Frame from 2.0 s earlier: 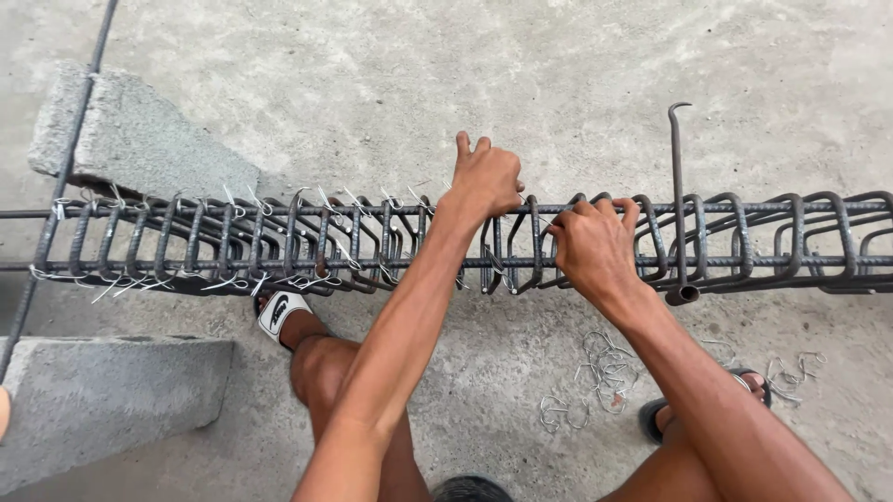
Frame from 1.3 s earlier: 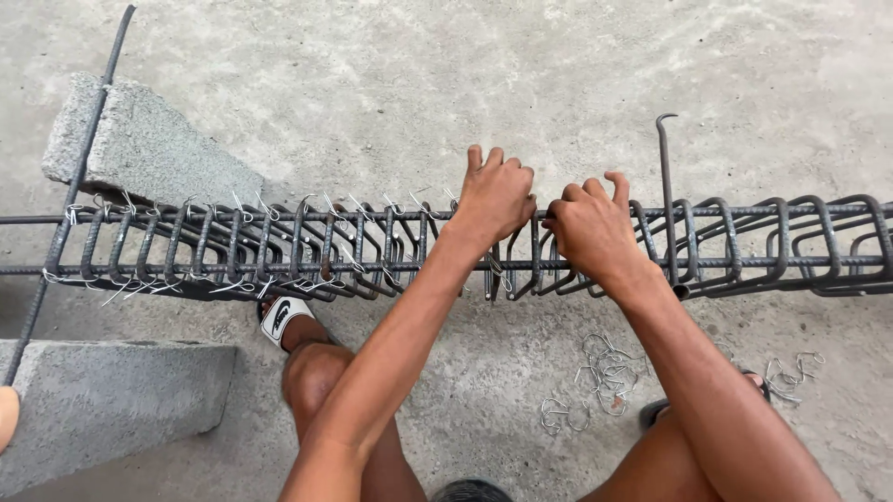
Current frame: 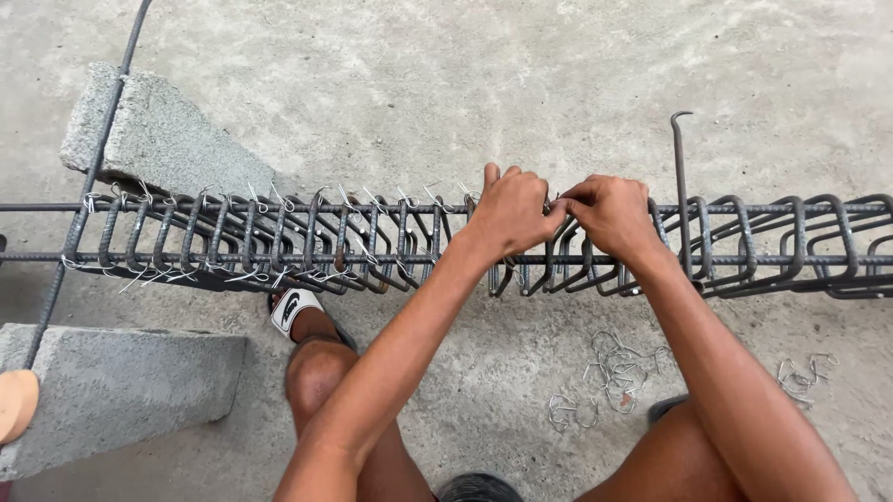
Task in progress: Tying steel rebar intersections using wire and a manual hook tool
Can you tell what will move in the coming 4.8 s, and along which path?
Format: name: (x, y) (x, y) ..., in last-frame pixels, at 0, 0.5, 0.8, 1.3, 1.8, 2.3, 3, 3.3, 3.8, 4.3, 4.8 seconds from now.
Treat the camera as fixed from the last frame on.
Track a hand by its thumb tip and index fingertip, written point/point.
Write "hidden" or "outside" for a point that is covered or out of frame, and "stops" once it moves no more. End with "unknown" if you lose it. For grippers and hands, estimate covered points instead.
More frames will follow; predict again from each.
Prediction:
T-handled steel hook tool: (684, 212) (684, 212) (684, 212) (692, 206) (710, 219) (651, 295) (653, 292) (651, 292) (653, 310) (625, 318) (604, 328)
silver tie wire: (553, 204) (559, 202) (554, 200) (559, 195) (565, 191) (570, 186) (567, 194) (566, 197) (578, 200) (580, 195) (572, 198)
left hand: (559, 210)/(538, 211) (561, 210)/(540, 207) (567, 217)/(557, 200) (570, 195)/(556, 199) (580, 181)/(568, 184) (587, 183)/(577, 178) (588, 183)/(576, 181) (588, 185)/(575, 182) (590, 186)/(567, 182) (592, 175)/(565, 193) (567, 173)/(560, 192)
right hand: (566, 205)/(564, 204) (567, 206)/(567, 204) (565, 199)/(567, 196) (681, 201)/(701, 184) (726, 258)/(732, 262) (676, 341)/(683, 326) (689, 336)/(677, 286) (698, 342)/(676, 287) (671, 350)/(686, 324) (637, 352)/(657, 361) (619, 357)/(599, 371)

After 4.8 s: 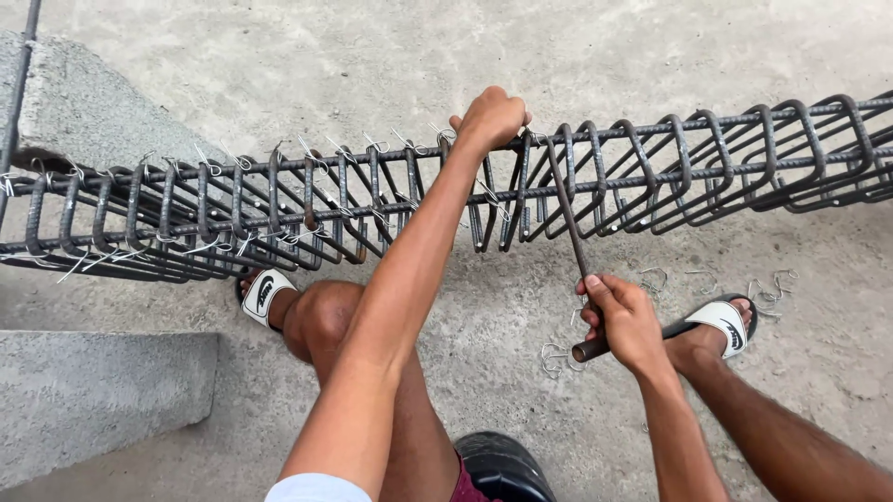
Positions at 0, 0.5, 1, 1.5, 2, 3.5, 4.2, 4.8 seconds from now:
T-handled steel hook tool: (578, 251) (572, 256) (583, 239) (686, 212) (682, 217) (572, 167) (571, 167) (574, 110)
silver tie wire: (532, 137) (526, 138) hidden hidden hidden (510, 129) stops
left hand: (524, 111)/(519, 131) (511, 121)/(518, 133) (535, 116)/(515, 125) (517, 152)/(501, 145) (501, 144)/(500, 143) (521, 199)/(503, 172) (527, 207)/(503, 175) (518, 110)/(504, 100)
right hand: (594, 279)/(577, 297) (591, 280)/(573, 295) (591, 265)/(579, 273) (704, 241)/(693, 259) (702, 249)/(686, 268) (588, 180)/(575, 170) (590, 182)/(576, 172) (543, 167)/(566, 149)

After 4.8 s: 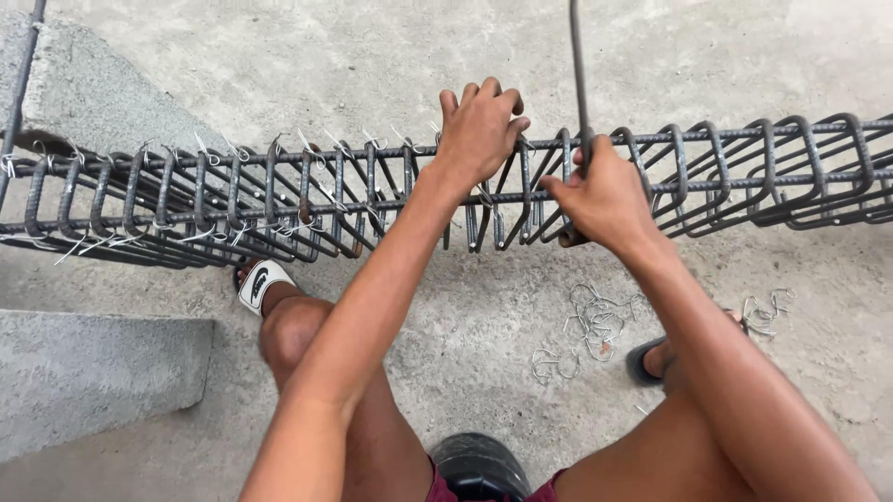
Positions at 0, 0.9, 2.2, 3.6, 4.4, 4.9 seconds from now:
T-handled steel hook tool: (585, 128) (554, 114) (555, 117) (574, 163) (584, 158) (573, 165)
left hand: (528, 121)/(516, 110) (536, 137)/(529, 139) (539, 133)/(529, 137) (525, 221)/(535, 177) (506, 129)/(478, 104) (515, 221)/(527, 176)
right hand: (550, 182)/(575, 165) (523, 177)/(550, 155) (527, 177)/(549, 159) (579, 176)/(566, 164) (595, 168)/(591, 138) (578, 176)/(564, 156)

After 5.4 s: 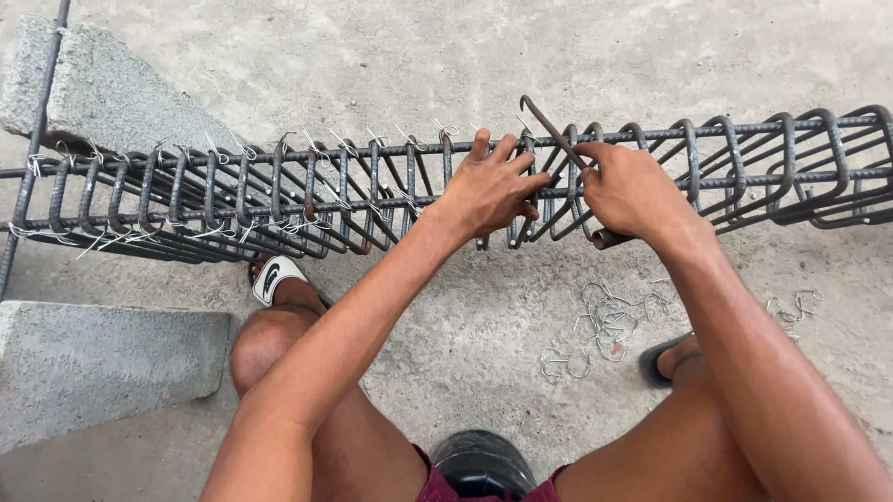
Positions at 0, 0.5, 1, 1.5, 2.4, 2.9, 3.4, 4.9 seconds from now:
T-handled steel hook tool: (578, 163) (703, 172) (742, 236) (747, 235) (665, 162) (654, 162) (641, 160) (641, 160)
silver tie wire: hidden hidden (552, 368) (551, 359) (556, 271) (517, 279) (511, 347) (545, 288)
left hand: (532, 212)/(538, 177) (588, 285)/(593, 261) (543, 376)/(542, 372) (537, 373)/(538, 370) (565, 224)/(558, 261) (528, 248)/(515, 279) (498, 324)/(508, 338) (519, 281)/(526, 304)
right hand: (589, 174)/(577, 154) (717, 188)/(708, 154) (753, 278)/(741, 255) (752, 268)/(737, 251) (664, 195)/(668, 165) (667, 194)/(679, 163) (518, 382)/(514, 331) (567, 295)/(544, 319)

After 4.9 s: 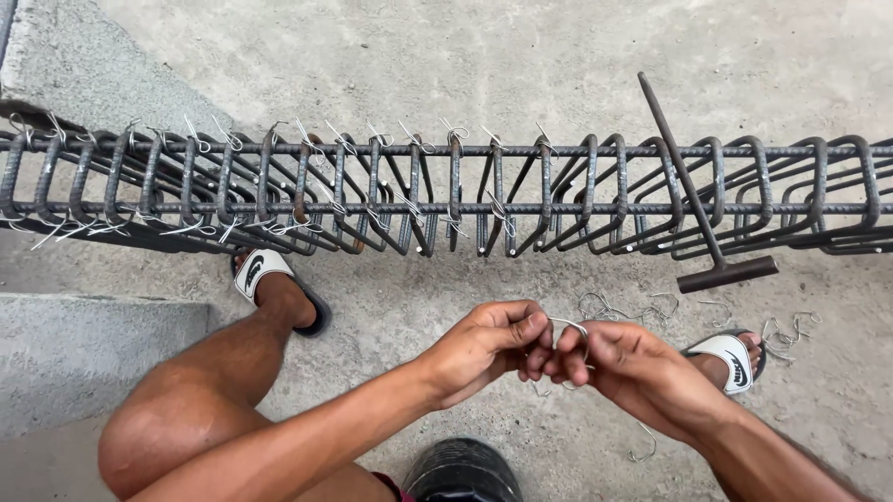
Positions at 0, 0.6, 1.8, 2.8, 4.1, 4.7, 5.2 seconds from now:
silver tie wire: (569, 328) (568, 363) (577, 331) (582, 293) (611, 340) (628, 285) (626, 267)
left hand: (540, 318)/(546, 344) (551, 353)/(538, 380) (567, 333)/(522, 369) (554, 279)/(546, 335) (575, 328)/(528, 380) (478, 225)/(528, 271) (473, 210)/(553, 269)
right hand: (594, 338)/(565, 361) (613, 397)/(582, 395) (597, 344)/(602, 359) (631, 297)/(613, 291) (671, 361)/(640, 324) (696, 314)/(674, 298) (692, 301)/(672, 298)

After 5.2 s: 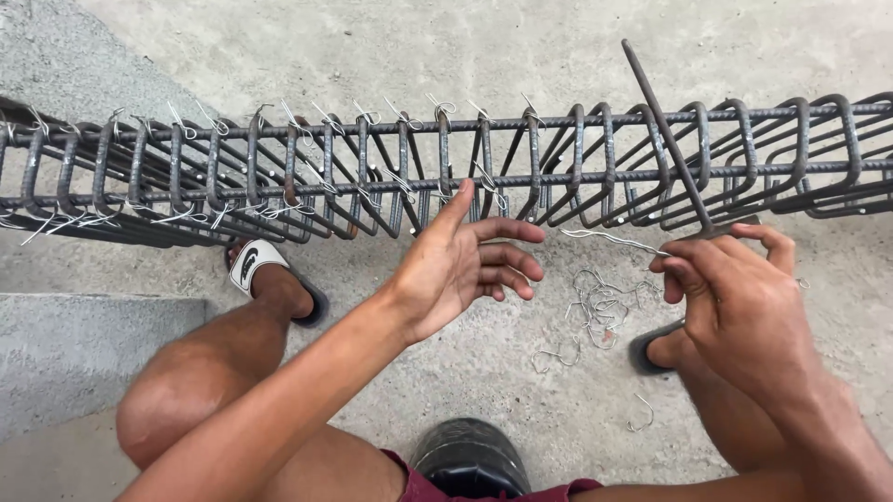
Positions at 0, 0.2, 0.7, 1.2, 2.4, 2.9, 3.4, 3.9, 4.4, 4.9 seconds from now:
silver tie wire: (614, 238) (602, 247) (587, 274) (572, 290) (652, 495) (626, 208) (605, 183) (601, 224) (554, 208) (549, 205)
rectangular steel stirrup: (534, 166) (534, 166) (534, 166) (534, 166) (534, 166) (534, 166) (534, 166) (534, 166) (548, 155) (553, 151)
left hand: (459, 185)/(542, 243) (489, 196)/(556, 247) (551, 265)/(556, 280) (557, 286)/(541, 313) (630, 475)/outside (592, 89)/(589, 160) (609, 96)/(603, 152) (530, 140)/(512, 162) (519, 176)/(523, 179) (519, 151)/(521, 147)
right hand: (680, 269)/(661, 267) (658, 276)/(645, 272) (624, 298)/(617, 282) (601, 306)/(602, 296) (655, 489)/(625, 468) (626, 232)/(616, 245) (616, 219)/(599, 227) (630, 263)/(617, 278) (569, 228)/(553, 238) (565, 212)/(555, 218)

